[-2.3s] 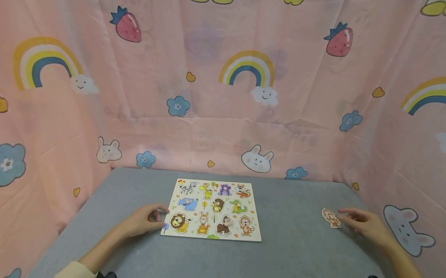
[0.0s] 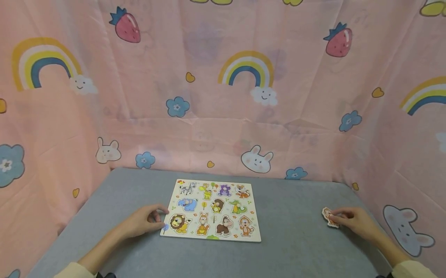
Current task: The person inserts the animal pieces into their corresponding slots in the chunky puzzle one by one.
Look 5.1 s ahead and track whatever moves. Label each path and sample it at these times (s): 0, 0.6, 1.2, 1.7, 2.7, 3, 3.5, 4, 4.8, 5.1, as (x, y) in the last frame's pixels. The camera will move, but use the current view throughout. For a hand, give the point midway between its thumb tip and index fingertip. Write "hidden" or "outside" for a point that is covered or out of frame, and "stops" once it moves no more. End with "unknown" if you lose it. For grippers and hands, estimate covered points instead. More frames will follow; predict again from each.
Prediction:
monkey puzzle piece: (330, 218) (324, 207) (301, 205) (283, 205) (257, 216) (253, 218) (249, 221) (246, 224) stops
right hand: (334, 215) (328, 203) (306, 202) (289, 203) (263, 213) (259, 215) (254, 218) (252, 221) (250, 224) (249, 224)

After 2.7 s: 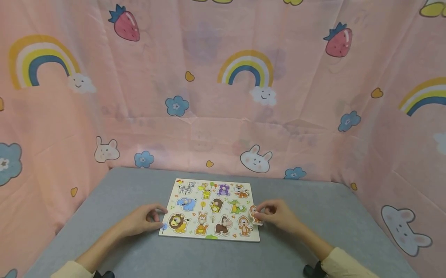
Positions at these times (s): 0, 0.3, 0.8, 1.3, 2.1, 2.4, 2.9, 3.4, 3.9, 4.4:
monkey puzzle piece: (256, 215) (252, 217) (248, 221) (245, 223) stops
right hand: (262, 213) (258, 215) (253, 217) (251, 221) (248, 224) stops

